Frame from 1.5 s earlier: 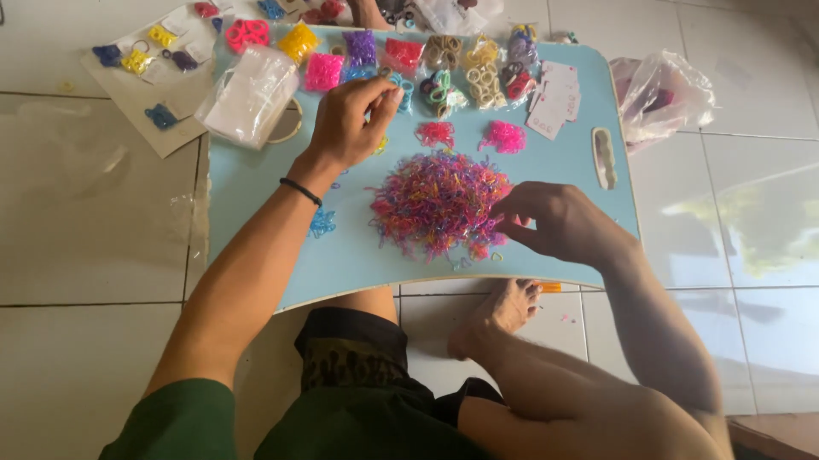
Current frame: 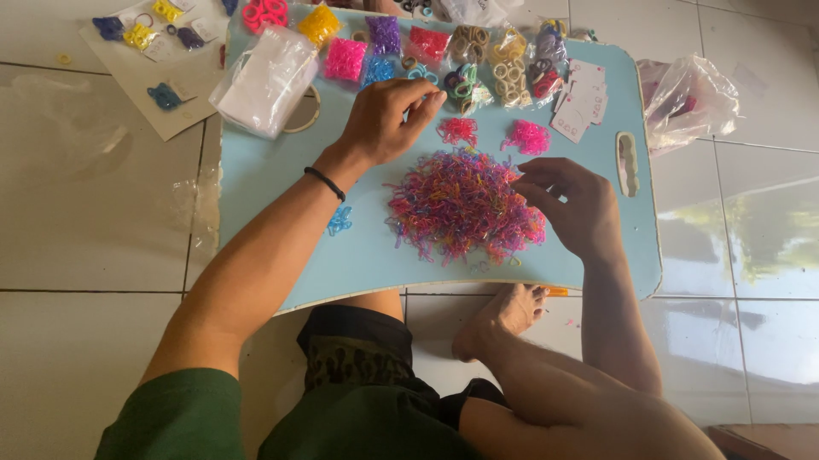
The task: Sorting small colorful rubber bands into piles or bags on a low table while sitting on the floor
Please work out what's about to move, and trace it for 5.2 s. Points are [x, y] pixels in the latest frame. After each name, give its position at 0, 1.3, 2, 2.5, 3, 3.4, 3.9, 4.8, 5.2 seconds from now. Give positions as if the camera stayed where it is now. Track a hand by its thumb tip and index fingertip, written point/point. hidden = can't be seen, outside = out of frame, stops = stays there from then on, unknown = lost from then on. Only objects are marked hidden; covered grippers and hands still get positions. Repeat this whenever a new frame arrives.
small purple rubber band: [513, 181] [346, 184] hidden hidden hidden hidden hidden hidden hidden
left hand: [440, 99]/[423, 115] [314, 11]/[358, 65] [324, 21]/[359, 67] [323, 17]/[359, 68] [323, 14]/[360, 69] [323, 15]/[361, 70] [324, 14]/[362, 68] [478, 177]/[492, 158] [482, 172]/[486, 165]
right hand: [515, 185]/[521, 172] [358, 187]/[350, 181] [438, 194]/[428, 184] [428, 208]/[426, 203] [445, 207]/[441, 197] [451, 207]/[448, 187] [460, 195]/[460, 188] [482, 169]/[481, 162] [478, 181]/[476, 169]

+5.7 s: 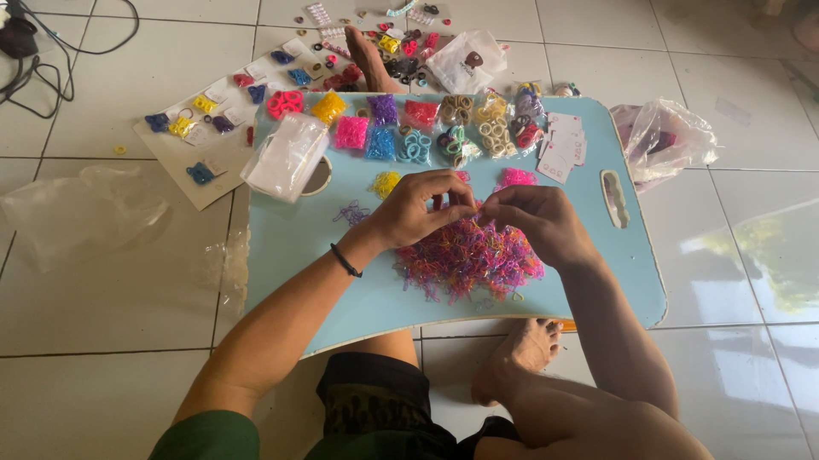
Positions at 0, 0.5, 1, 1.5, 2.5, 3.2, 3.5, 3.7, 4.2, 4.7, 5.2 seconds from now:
small tangle of rubber bands: [479, 211] [480, 204] [470, 208] [469, 202] [480, 206] [457, 187] [398, 176] [397, 176] hidden hidden hidden
left hand: [475, 212]/[475, 205] [469, 205]/[469, 200] [473, 211]/[471, 202] [465, 205]/[468, 201] [474, 214]/[482, 194] [455, 189]/[454, 184] [396, 176]/[397, 176] [392, 178]/[394, 178] [415, 185]/[420, 179] [424, 180]/[431, 182] [464, 204]/[459, 200]
right hand: [489, 211]/[482, 210] [489, 209]/[490, 202] [474, 214]/[475, 204] [517, 189]/[520, 180] [487, 205]/[485, 200] [489, 206]/[482, 175] [499, 197]/[493, 173] [498, 198]/[491, 179] [466, 191]/[476, 190] [479, 192]/[479, 193] [466, 197]/[464, 194]

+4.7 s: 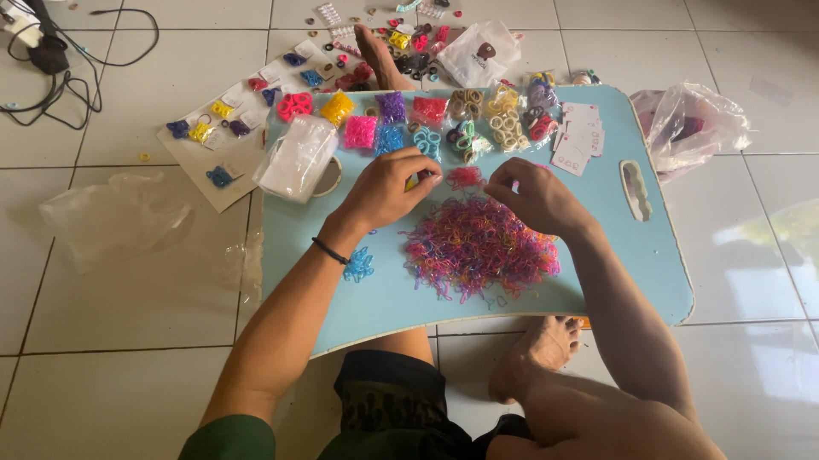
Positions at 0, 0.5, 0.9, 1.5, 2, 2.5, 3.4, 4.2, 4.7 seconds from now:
left hand: [433, 179]/[441, 180] [475, 202]/[470, 198] [435, 183]/[436, 184] [414, 166]/[414, 152] [467, 195]/[467, 186] [476, 211]/[475, 209] [481, 210]/[479, 207] [471, 197]/[472, 192] [399, 174]/[395, 175]
right hand: [491, 188]/[491, 190] [478, 195]/[476, 192] [485, 187]/[485, 184] [477, 194]/[483, 196] [487, 191]/[479, 189] [488, 192]/[480, 188] [491, 196]/[487, 189] [488, 198]/[482, 193] [513, 175]/[516, 162]

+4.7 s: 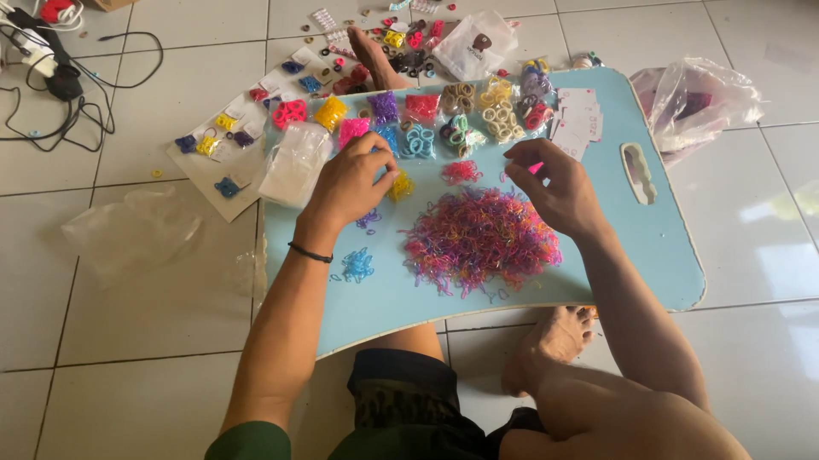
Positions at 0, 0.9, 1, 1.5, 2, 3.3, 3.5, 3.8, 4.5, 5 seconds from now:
left hand: [392, 175]/[389, 176] [385, 146]/[367, 175] [387, 146]/[368, 177] [388, 149]/[374, 178] [386, 148]/[367, 180] [443, 242]/[444, 232] [423, 249]/[428, 243] [421, 246]/[424, 238] [423, 248]/[424, 243] [457, 239]/[451, 222]
right hand: [505, 168]/[509, 154] [518, 156]/[537, 186] [513, 157]/[534, 191] [519, 155]/[538, 191] [517, 153]/[535, 189] [544, 144]/[554, 178] stops

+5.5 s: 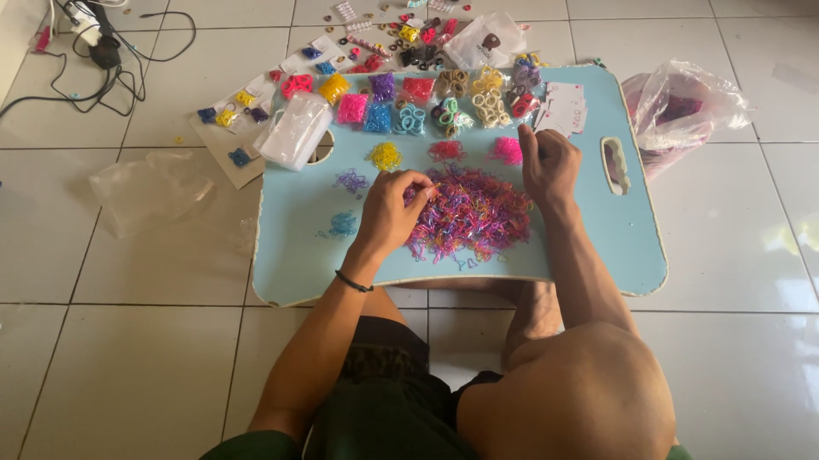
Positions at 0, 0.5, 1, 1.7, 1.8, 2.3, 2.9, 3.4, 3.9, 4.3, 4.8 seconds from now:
small tangle of rubber bands: [435, 188] [465, 176] [465, 170] [466, 168] [462, 168] [469, 172] [485, 173] [480, 179] hidden hidden hidden
left hand: [430, 191]/[431, 187] [462, 177]/[460, 173] [461, 174]/[457, 171] [457, 179]/[455, 173] [458, 182]/[455, 174] [463, 185]/[462, 176] [480, 184]/[483, 168] [480, 186]/[483, 178] [362, 180]/[356, 178] [357, 179]/[350, 178] [368, 144]/[371, 135]
right hand: [524, 128]/[535, 163] [464, 194]/[470, 172] [476, 176]/[473, 171] [477, 170]/[477, 163] [473, 172]/[471, 163] [480, 166]/[482, 158] [483, 177]/[481, 172] [478, 182]/[474, 177] [499, 151]/[490, 156] [505, 141]/[498, 147] [509, 141]/[499, 147]

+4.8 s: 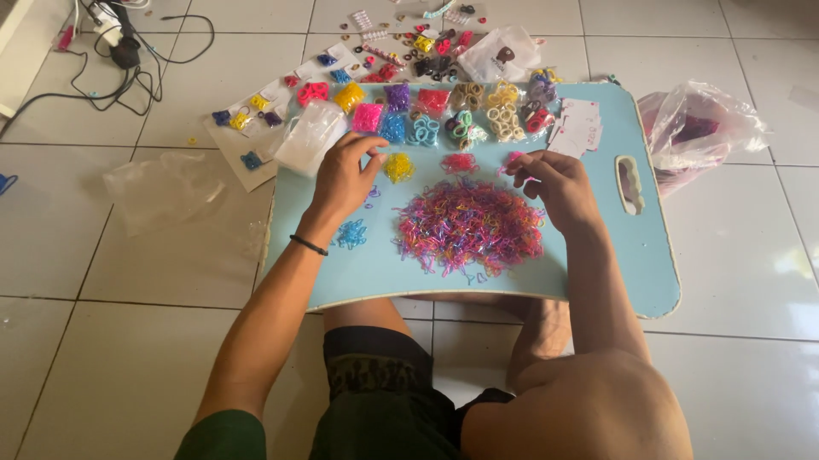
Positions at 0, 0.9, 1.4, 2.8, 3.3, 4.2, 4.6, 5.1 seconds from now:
small pink rubber band: hidden hidden hidden hidden hidden hidden [465, 197] [485, 188]
left hand: [382, 157]/[385, 148] [537, 452]/[574, 459] [553, 407]/[592, 418] [403, 310]/[447, 324] [411, 237]/[414, 223] [458, 210]/[460, 207] [461, 199]/[461, 196] [476, 191]/[478, 193]
right hand: [523, 159]/[513, 165] [522, 161]/[512, 169] [520, 162]/[510, 171] [523, 161]/[513, 168] [520, 159]/[510, 167] [521, 160]/[511, 168] [518, 160]/[510, 169] [493, 191]/[492, 193]

